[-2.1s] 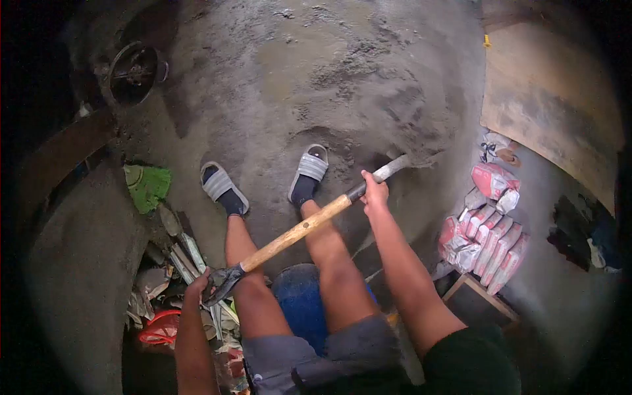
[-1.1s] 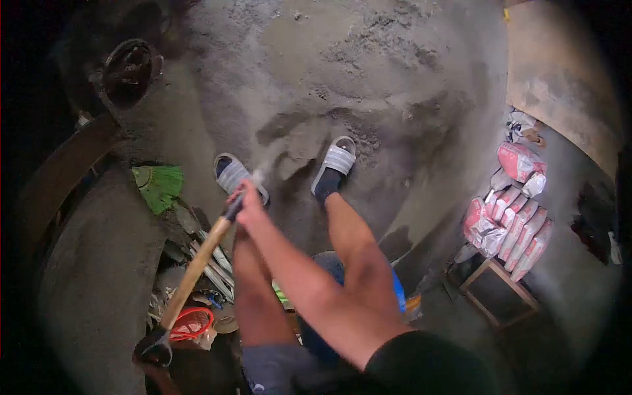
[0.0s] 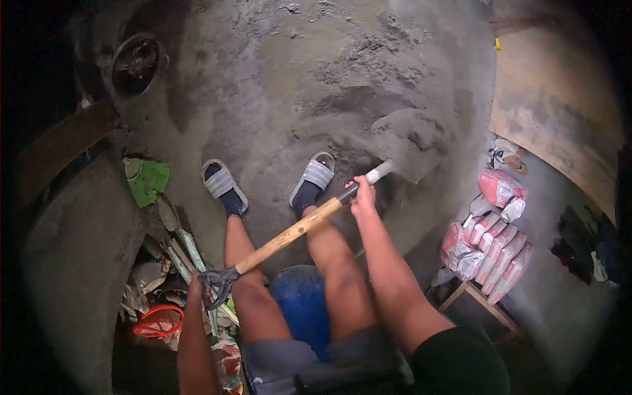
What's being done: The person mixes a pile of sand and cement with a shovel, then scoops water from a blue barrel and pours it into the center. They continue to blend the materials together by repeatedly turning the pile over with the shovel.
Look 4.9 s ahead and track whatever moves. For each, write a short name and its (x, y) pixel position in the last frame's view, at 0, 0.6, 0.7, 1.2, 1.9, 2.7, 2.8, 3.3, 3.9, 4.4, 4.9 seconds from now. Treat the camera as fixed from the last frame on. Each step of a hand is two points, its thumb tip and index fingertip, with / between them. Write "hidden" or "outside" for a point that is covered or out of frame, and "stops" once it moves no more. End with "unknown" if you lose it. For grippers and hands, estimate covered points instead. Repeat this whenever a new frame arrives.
wooden-handled shovel: (316, 217) (306, 213) (283, 214) (248, 214) (320, 214) (363, 236) (381, 242) (565, 267) (551, 250) (567, 287) (562, 286)
left hand: (190, 265)/(203, 277) (152, 223)/(166, 235) (135, 238)/(152, 246) (146, 310)/(154, 307) (198, 271)/(210, 277) (180, 267)/(188, 285) (127, 299)/(145, 313) (546, 350)/(556, 345) (538, 338)/(550, 339) (545, 379)/(556, 381) (551, 371)/(564, 367)
right hand: (357, 174)/(359, 176) (381, 176)/(376, 182) (355, 168)/(350, 178) (271, 174)/(268, 179) (360, 172)/(360, 175) (427, 197)/(422, 196) (447, 192)/(438, 190) (544, 218)/(567, 202) (532, 206)/(525, 196) (548, 253)/(553, 253) (537, 241)/(540, 239)

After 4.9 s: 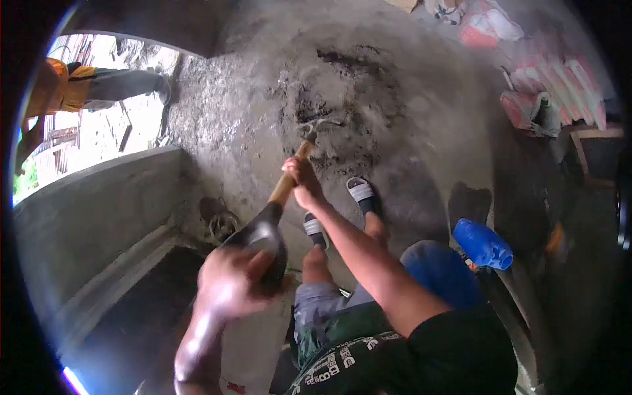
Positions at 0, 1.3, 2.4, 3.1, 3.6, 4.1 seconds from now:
wooden-handled shovel: (286, 183) (347, 354) (415, 256) (420, 288) (400, 327) (352, 330)
small white plastic tub: hidden hidden (443, 302) (448, 313) (452, 338) (474, 359)
left hand: (286, 277)/(261, 270) (329, 372)/(322, 362) (405, 290)/(397, 293) (412, 308)/(401, 305) (391, 336)/(377, 333) (335, 350)/(326, 346)
right hand: (289, 170)/(287, 167) (443, 362)/(445, 360) (440, 309)/(441, 308) (448, 324)/(446, 325) (448, 349)/(447, 345) (471, 373)/(475, 364)

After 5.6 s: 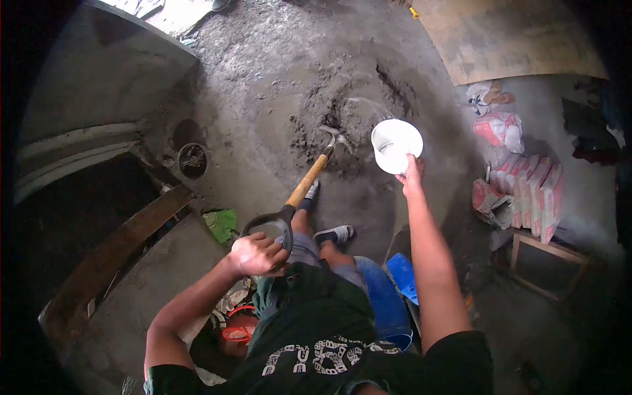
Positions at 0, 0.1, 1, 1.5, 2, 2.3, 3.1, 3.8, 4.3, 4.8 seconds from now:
wooden-handled shovel: (308, 181) (308, 180) (307, 169) (310, 164) (308, 164) (307, 166) (324, 189) (385, 301) (377, 317) (278, 270)
small white plastic tub: (397, 146) (394, 147) (431, 142) (421, 141) (431, 179) (437, 161) (446, 223) (378, 346) hidden hidden
left hand: (284, 260)/(275, 252) (284, 260)/(275, 252) (280, 257)/(273, 244) (283, 249)/(273, 238) (278, 250)/(269, 238) (279, 248)/(266, 239) (289, 256)/(283, 245) (364, 316)/(358, 307) (365, 324)/(356, 317) (253, 347)/(239, 345)
right hand: (408, 151)/(414, 153) (407, 152)/(413, 154) (443, 133)/(445, 145) (434, 134)/(434, 147) (446, 178)/(437, 186) (450, 151)/(449, 163) (454, 240)/(443, 229) (369, 353)/(377, 350) (390, 347)/(392, 345) (308, 230)/(291, 218)

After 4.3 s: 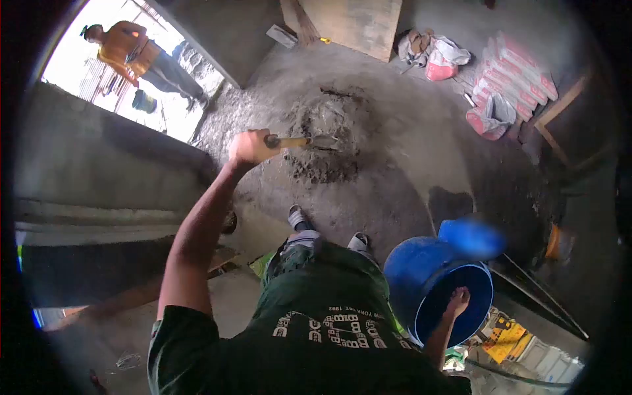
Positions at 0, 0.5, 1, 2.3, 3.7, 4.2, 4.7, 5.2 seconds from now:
wooden-handled shovel: (293, 142) (237, 168) (214, 173) (286, 199) (279, 193) (288, 193) (299, 190) (280, 186)
left hand: (279, 145)/(267, 141) (201, 190)/(191, 184) (164, 221)/(163, 221) (241, 251)/(245, 253) (227, 237)/(232, 239) (242, 247)/(249, 248) (261, 242)/(265, 249) (235, 231)/(240, 233)
right hand: (459, 286)/(462, 284) (269, 161)/(264, 168) (257, 150)/(250, 158) (298, 170)/(300, 171) (290, 173)/(289, 175) (296, 171)/(298, 172) (303, 161)/(308, 161) (297, 160)/(299, 162)

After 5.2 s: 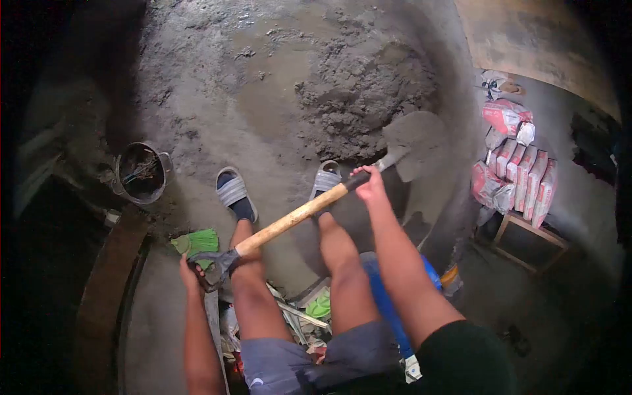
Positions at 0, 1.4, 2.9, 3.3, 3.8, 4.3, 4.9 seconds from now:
wooden-handled shovel: (316, 204) (341, 219) (219, 224) (272, 126) (381, 192) (345, 226) (280, 265)
left hand: (182, 252)/(192, 257) (247, 289)/(257, 290) (183, 357)/(192, 352) (143, 268)/(152, 265) (344, 386)/(341, 383) outside (192, 393)/(186, 386)
right hand: (364, 161)/(364, 164) (369, 174)/(369, 177) (219, 175)/(222, 178) (305, 71)/(304, 75) (393, 91)/(384, 99) (379, 132)/(365, 138) (344, 171)/(332, 181)

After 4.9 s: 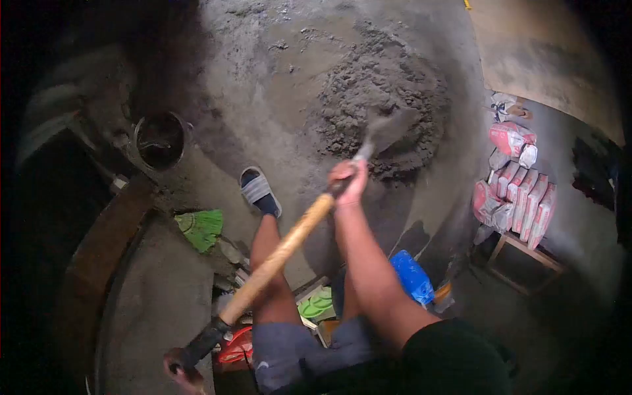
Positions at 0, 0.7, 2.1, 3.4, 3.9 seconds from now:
wooden-handled shovel: (301, 230) (319, 167) (306, 219) (352, 204) (358, 213)
left hand: (180, 365)/(174, 357) (215, 251)/(223, 251) (183, 302)/(190, 298) (244, 259)/(257, 266) (234, 250)/(242, 264)
right hand: (365, 156)/(354, 163) (346, 126)/(344, 130) (339, 173)/(339, 182) (386, 161)/(385, 163) (409, 173)/(409, 176)

